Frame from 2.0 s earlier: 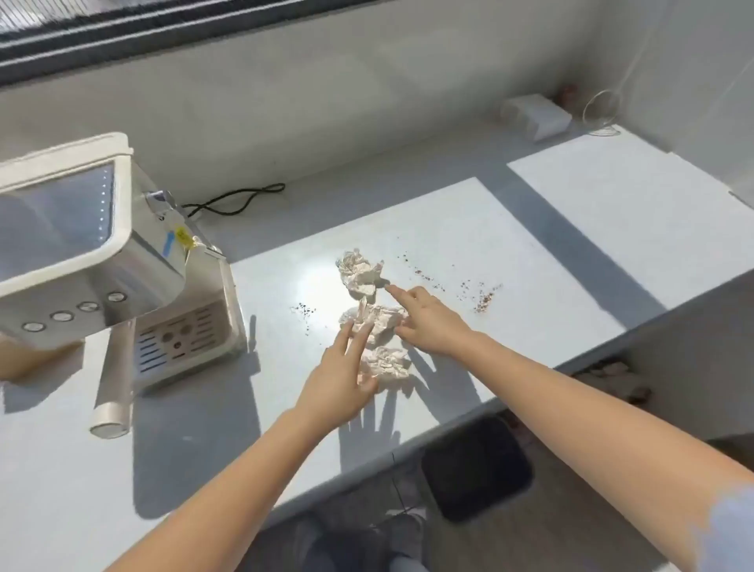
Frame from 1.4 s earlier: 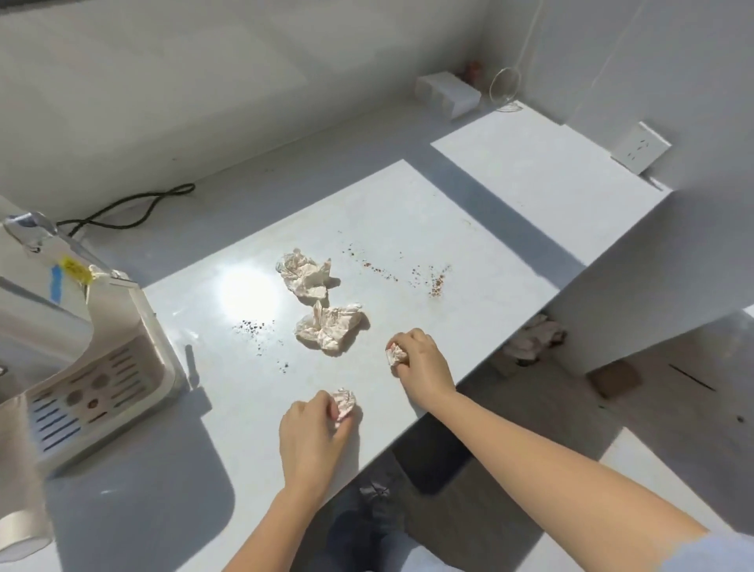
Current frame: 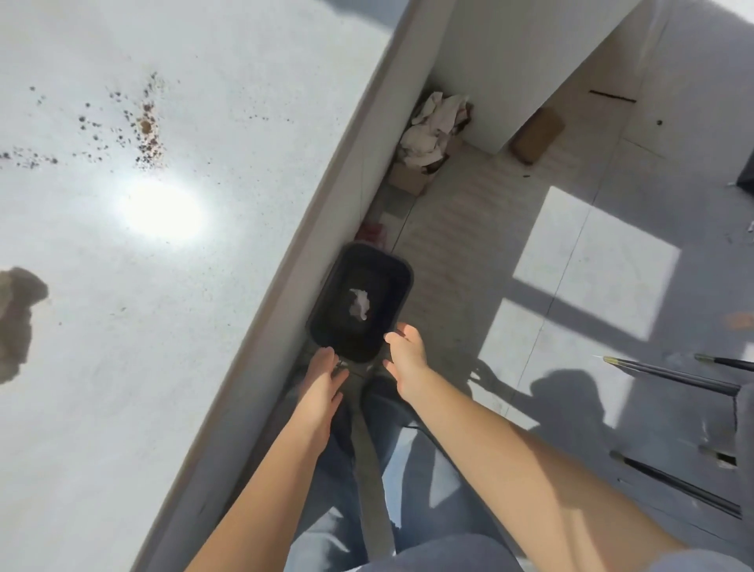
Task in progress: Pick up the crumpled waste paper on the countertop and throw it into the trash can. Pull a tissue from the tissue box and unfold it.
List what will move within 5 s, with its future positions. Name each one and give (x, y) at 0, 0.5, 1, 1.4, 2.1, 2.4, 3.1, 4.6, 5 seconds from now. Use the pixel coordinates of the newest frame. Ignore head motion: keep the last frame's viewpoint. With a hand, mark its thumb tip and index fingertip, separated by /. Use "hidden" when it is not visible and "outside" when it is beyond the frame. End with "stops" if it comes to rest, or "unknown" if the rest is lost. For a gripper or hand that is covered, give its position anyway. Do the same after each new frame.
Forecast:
crumpled paper ball: outside outside outside outside outside (270, 167) (380, 273) hidden hidden
crumpled paper ball: (9, 309) (9, 309) (9, 309) (9, 309) (8, 293) (263, 245) (357, 309) hidden hidden
left hand: (330, 351)/(327, 346) (339, 348)/(324, 327) (108, 432)/(25, 371) (31, 379)/outside outside (238, 296)/(218, 290) (365, 329)/(352, 314) outside unknown
right hand: (388, 338)/(396, 324) (372, 338)/(367, 314) (95, 327)/(30, 294) outside outside (255, 155)/(218, 111) (402, 280)/(377, 268) outside unknown

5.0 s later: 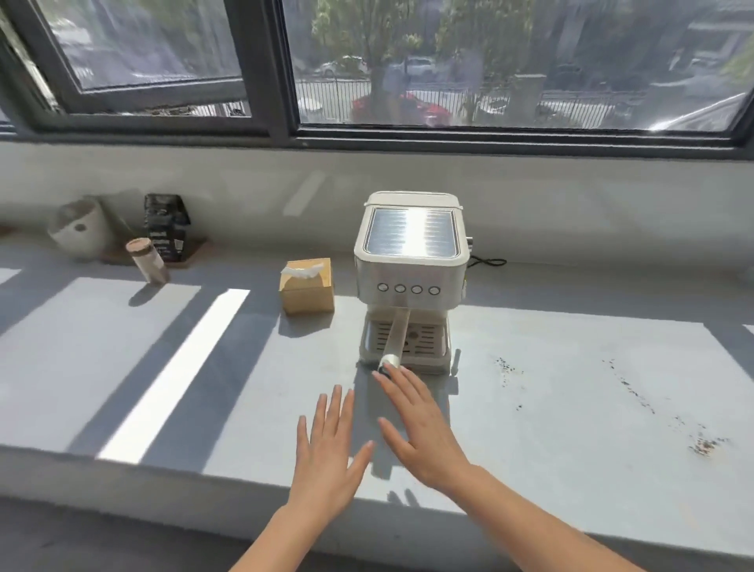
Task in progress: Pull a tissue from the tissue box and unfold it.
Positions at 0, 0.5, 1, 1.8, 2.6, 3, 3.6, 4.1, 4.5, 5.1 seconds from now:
white tissues: (303, 271) (303, 271) (305, 271) (293, 318) (302, 309) (302, 307) (304, 300) (290, 265) (290, 274) (285, 299)
left hand: (367, 433)/(336, 386) (289, 347)/(265, 319) (290, 280)/(290, 261) (284, 312)/(277, 318) (289, 289)/(292, 288) (285, 288)/(288, 290) (298, 278)/(304, 272) (281, 250)/(282, 250) (281, 258)/(285, 265) (280, 293)/(292, 288)
right hand: (379, 417)/(373, 369) (309, 309)/(311, 277) (321, 274)/(319, 260) (308, 303)/(309, 312) (299, 264)/(300, 279) (299, 264)/(296, 280) (296, 267)/(297, 266) (297, 251)/(290, 246) (291, 266)/(290, 266) (292, 284)/(292, 276)

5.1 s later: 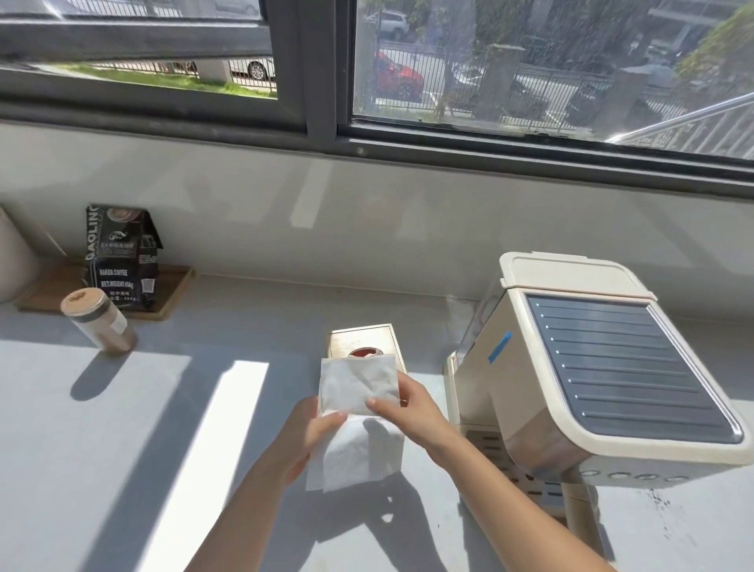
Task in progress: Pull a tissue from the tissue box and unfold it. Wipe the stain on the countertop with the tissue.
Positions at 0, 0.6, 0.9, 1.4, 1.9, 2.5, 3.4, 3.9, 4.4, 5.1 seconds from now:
white tissues: (358, 422) (325, 417) (315, 414) (379, 454) outside outside outside outside outside outside
left hand: (350, 414)/(363, 397) (305, 421)/(318, 406) (290, 396)/(304, 390) (327, 407)/(355, 402) outside outside outside outside outside/(499, 561) outside
right hand: (369, 398)/(364, 381) (369, 358)/(356, 365) (378, 328)/(368, 325) (394, 378)/(368, 369) outside outside outside outside outside outside

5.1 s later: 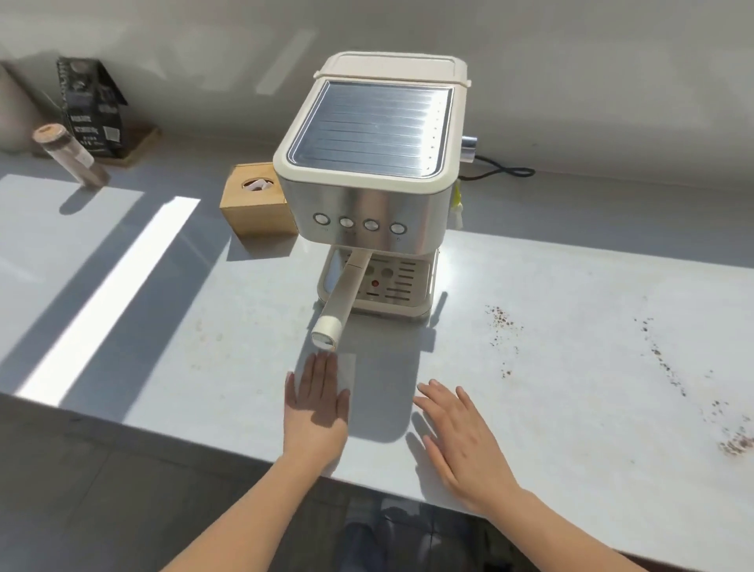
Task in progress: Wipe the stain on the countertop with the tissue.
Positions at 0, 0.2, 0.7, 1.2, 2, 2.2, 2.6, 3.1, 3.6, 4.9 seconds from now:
white tissues: (329, 383) (418, 435) (493, 460) (511, 452) (511, 446) (523, 448) (484, 378) (494, 431) (550, 375) (535, 446)
left hand: (337, 387)/(324, 351) (429, 448)/(418, 397) (516, 474)/(500, 425) (534, 452)/(500, 411) (548, 431)/(501, 402) (576, 444)/(506, 412) (516, 368)/(480, 340) (516, 430)/(495, 389) (577, 370)/(556, 334) (563, 443)/(539, 400)
right hand: (423, 429)/(412, 399) (450, 411)/(443, 381) (585, 492)/(570, 459) (585, 489)/(568, 456) outside outside outside outside outside outside

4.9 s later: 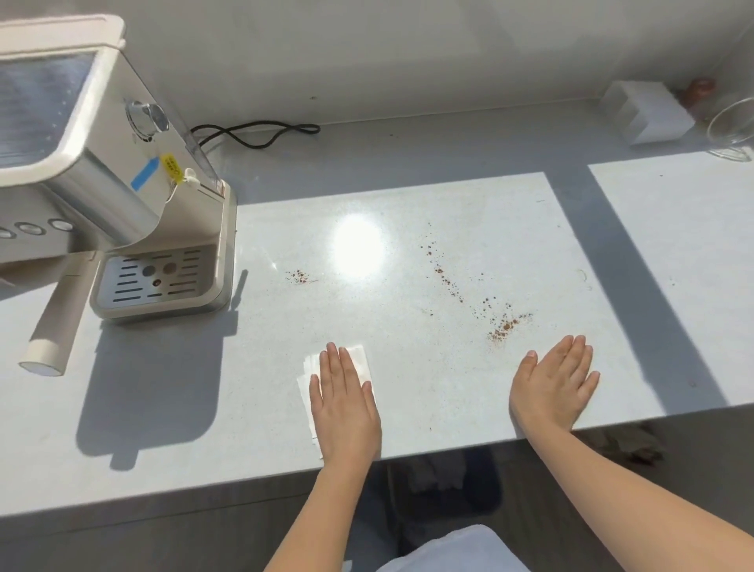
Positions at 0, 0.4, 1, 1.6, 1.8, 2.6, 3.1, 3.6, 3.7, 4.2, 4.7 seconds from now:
white tissues: (335, 392) (269, 363) (279, 255) (427, 357) (420, 365) (424, 374) (263, 409) (368, 389) (294, 381) (420, 366) (288, 302)
left hand: (360, 379)/(334, 348) (293, 346)/(261, 328) (298, 253)/(282, 229) (454, 366)/(451, 325) (441, 358)/(427, 320) (445, 367)/(426, 332) (285, 409)/(258, 380) (388, 384)/(372, 344) (316, 377)/(295, 345) (442, 364)/(431, 323) (308, 303)/(290, 278)
right hand: (536, 357)/(577, 343) (536, 359)/(575, 345) (537, 354)/(573, 343) (537, 354)/(572, 342) (534, 357)/(572, 341) (555, 358)/(571, 342) (555, 358)/(571, 343) (555, 355)/(571, 338) (556, 354)/(573, 332) (550, 352)/(584, 322) (561, 350)/(588, 324)

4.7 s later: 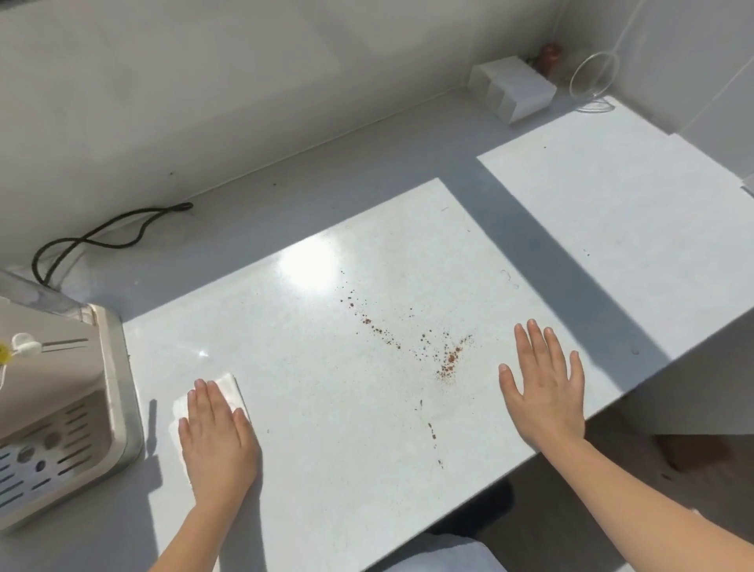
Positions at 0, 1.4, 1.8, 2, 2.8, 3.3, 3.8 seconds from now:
white tissues: (212, 421) (308, 272) (383, 323) (393, 345) (343, 457) (323, 372) (272, 423)
left hand: (234, 415)/(207, 390) (327, 272)/(328, 242) (401, 341)/(412, 307) (413, 356)/(418, 318) (368, 451)/(346, 411) (344, 363)/(322, 331) (297, 414)/(270, 384)

